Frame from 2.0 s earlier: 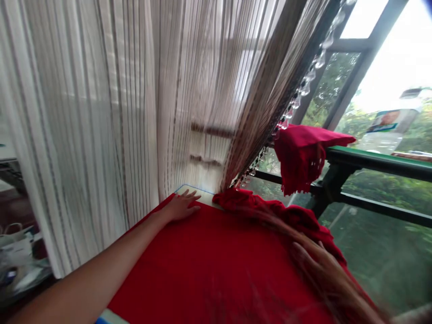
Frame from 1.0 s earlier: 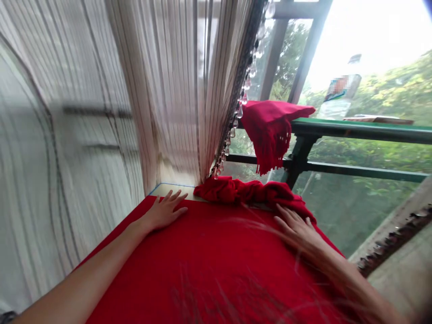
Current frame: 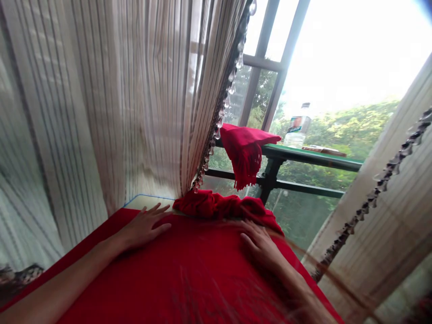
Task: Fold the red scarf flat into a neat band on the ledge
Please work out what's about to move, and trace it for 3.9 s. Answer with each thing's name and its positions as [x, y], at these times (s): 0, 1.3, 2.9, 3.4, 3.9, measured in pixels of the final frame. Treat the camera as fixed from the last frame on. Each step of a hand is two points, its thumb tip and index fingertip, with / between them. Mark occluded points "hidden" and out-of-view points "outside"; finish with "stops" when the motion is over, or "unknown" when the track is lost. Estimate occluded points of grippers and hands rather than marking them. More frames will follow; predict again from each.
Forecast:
red fringed scarf: [189, 270] [191, 272] [185, 261] [176, 255] [188, 259]
left hand: [171, 228]/[175, 214] [181, 243]/[185, 224] [169, 277]/[178, 235] [170, 278]/[181, 234] [180, 242]/[180, 223]

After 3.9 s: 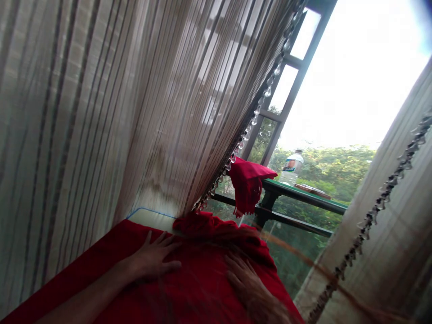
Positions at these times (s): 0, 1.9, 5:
red fringed scarf: [186, 283] [168, 277] [186, 280]
left hand: [183, 264]/[182, 243] [218, 308]/[227, 304] [164, 239]/[163, 228]
right hand: [227, 273]/[223, 257] [228, 276]/[226, 259] [244, 275]/[245, 260]

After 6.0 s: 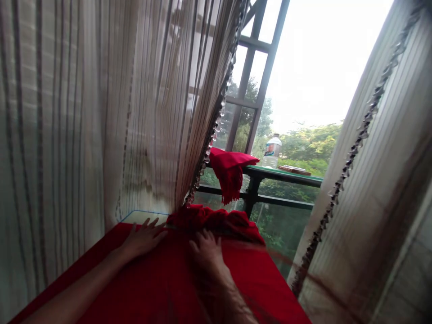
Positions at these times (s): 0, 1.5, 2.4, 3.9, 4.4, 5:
red fringed scarf: [172, 277] [187, 282] [184, 281] [164, 282] [169, 284] [188, 270]
left hand: [160, 236]/[162, 226] [155, 245]/[166, 237] [163, 239]/[165, 229] [152, 237]/[152, 226] [102, 293]/[112, 264] [158, 262]/[159, 243]
right hand: [186, 246]/[192, 236] outside/[301, 304] [255, 281]/[250, 265] unknown

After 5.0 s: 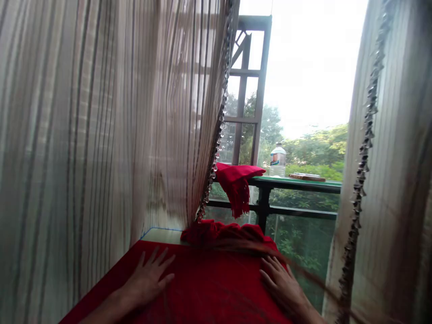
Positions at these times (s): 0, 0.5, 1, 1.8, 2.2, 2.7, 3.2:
red fringed scarf: [206, 286] [209, 286] [198, 291] [194, 289] [202, 290] [197, 292] [191, 287]
left hand: [177, 274]/[177, 257] [197, 278]/[194, 259] [175, 277]/[177, 258] unknown
right hand: [263, 273]/[262, 260] [259, 275]/[261, 262] [239, 273]/[245, 260] [253, 272]/[254, 260] [257, 273]/[259, 261] [250, 274]/[252, 262] [240, 267]/[242, 257]

